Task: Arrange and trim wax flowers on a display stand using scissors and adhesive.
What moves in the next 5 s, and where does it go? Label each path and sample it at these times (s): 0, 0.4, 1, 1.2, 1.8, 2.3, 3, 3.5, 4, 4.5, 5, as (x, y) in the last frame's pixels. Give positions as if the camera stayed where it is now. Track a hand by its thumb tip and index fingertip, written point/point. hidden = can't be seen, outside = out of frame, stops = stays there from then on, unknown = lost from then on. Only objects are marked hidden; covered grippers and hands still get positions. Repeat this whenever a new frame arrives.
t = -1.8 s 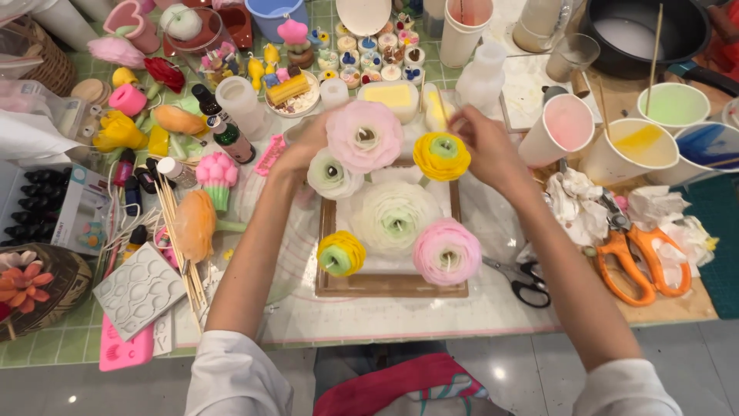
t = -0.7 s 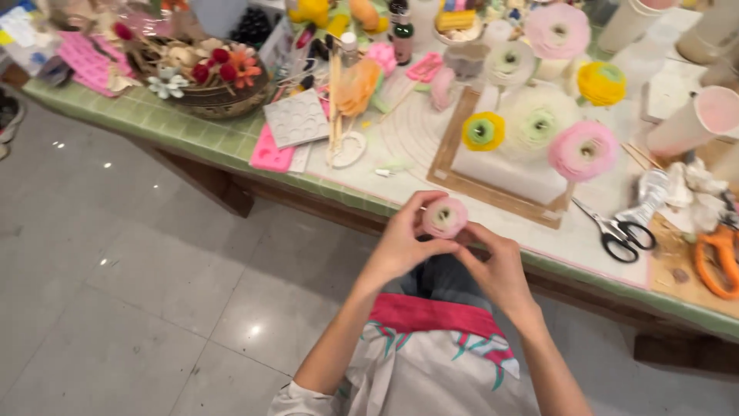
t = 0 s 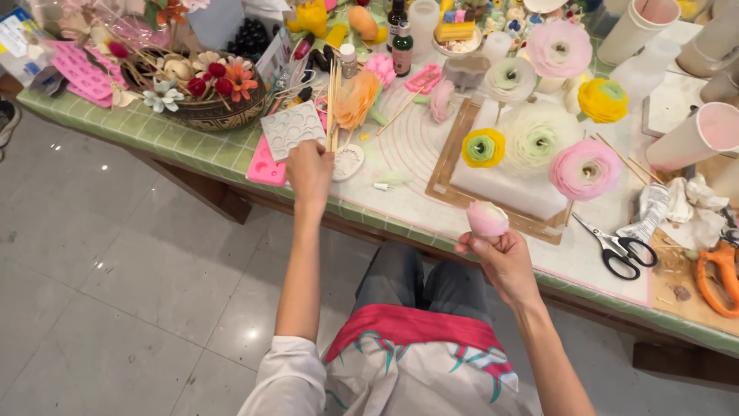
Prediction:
pink wax flower with pale green center: (487, 220) (509, 225) (537, 213) (538, 231) (537, 237) (499, 235) (519, 239) (523, 243) (527, 252) stops
long wooden skewer: hidden hidden (381, 127) (530, 177) (383, 226) (356, 236) (367, 244) (371, 252) (374, 269) (376, 272) (378, 265)
black-handled scissors: (615, 248) (615, 248) (615, 248) (615, 248) (615, 248) (615, 248) (637, 254) (573, 276) (574, 278) (578, 283) (592, 286)
left hand: (329, 152)/(324, 152) (307, 140)/(305, 144) (442, 214)/(446, 202) (483, 220)/(487, 209) (501, 238)/(481, 226) (498, 264)/(458, 230) (514, 271)/(475, 232) (516, 272)/(479, 235) (520, 281)/(483, 242) stops
right hand: (476, 239)/(472, 227) (494, 238)/(507, 209) (519, 232)/(555, 197) (521, 236)/(559, 204) (512, 243)/(561, 219) (596, 252)/(614, 236) (642, 281)/(645, 265) (556, 290)/(584, 284) (559, 298)/(592, 290) (567, 303)/(598, 298) (591, 306)/(612, 303)

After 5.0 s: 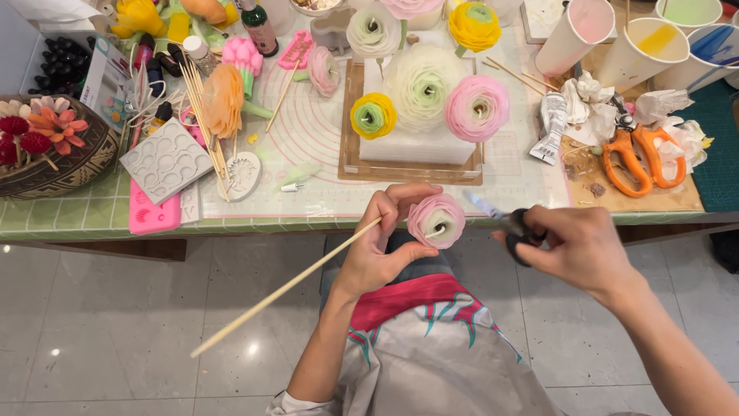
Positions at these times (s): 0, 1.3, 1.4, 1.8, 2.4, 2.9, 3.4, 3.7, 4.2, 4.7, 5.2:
pink wax flower with pale green center: (435, 222) (442, 224) (442, 226) (447, 230) (449, 225) (485, 213) (485, 213) (488, 207) (491, 197) (543, 187) (560, 182)
long wooden skewer: (288, 287) (285, 231) (282, 234) (296, 260) (304, 223) (311, 184) (335, 154) (334, 159) (389, 174) (452, 203) (477, 214)
black-handled scissors: (508, 224) (531, 148) stops
left hand: (437, 253)/(392, 225) (437, 255)/(398, 221) (437, 255)/(398, 222) (442, 258)/(400, 226) (453, 253)/(405, 225) (372, 149)/(336, 131) (378, 133)/(348, 127) (378, 134)/(348, 122) (374, 223)/(383, 217) (404, 231)/(406, 222) (426, 233)/(421, 228)
right hand: (514, 242)/(531, 232) (477, 215)/(465, 205) (479, 216)/(466, 206) (476, 216)/(466, 203) (453, 242)/(447, 216) (460, 236)/(457, 211) (464, 233)/(464, 206) (466, 228)/(473, 181) (487, 213)/(476, 173) (561, 176)/(526, 162) (582, 164)/(551, 160)

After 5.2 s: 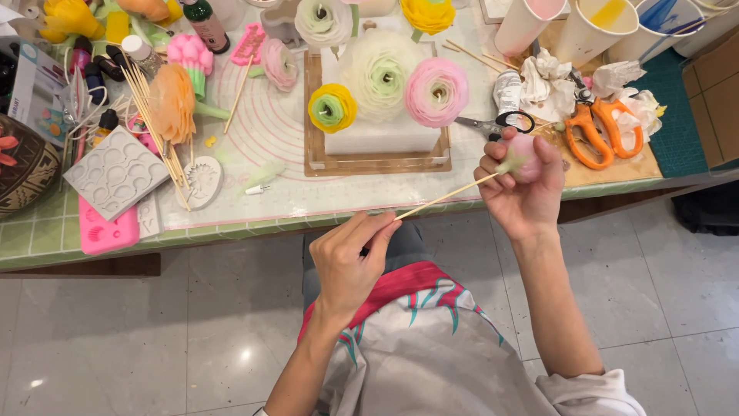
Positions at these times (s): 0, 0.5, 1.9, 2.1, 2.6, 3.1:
pink wax flower with pale green center: (523, 158) (526, 159) (200, 52) (186, 53) (207, 47) (207, 39)
long wooden skewer: (445, 196) (442, 199) (225, 151) (216, 155) (227, 150) (229, 147)
left hand: (396, 221)/(390, 216) (391, 223)/(386, 215) (197, 115)/(141, 70) (194, 57)/outside (196, 47)/(193, 3) (194, 40)/outside
right hand: (542, 138)/(513, 138) (539, 146)/(518, 138) (187, 111)/(155, 8) (194, 101)/outside (213, 84)/(205, 78) (215, 72)/(209, 83)

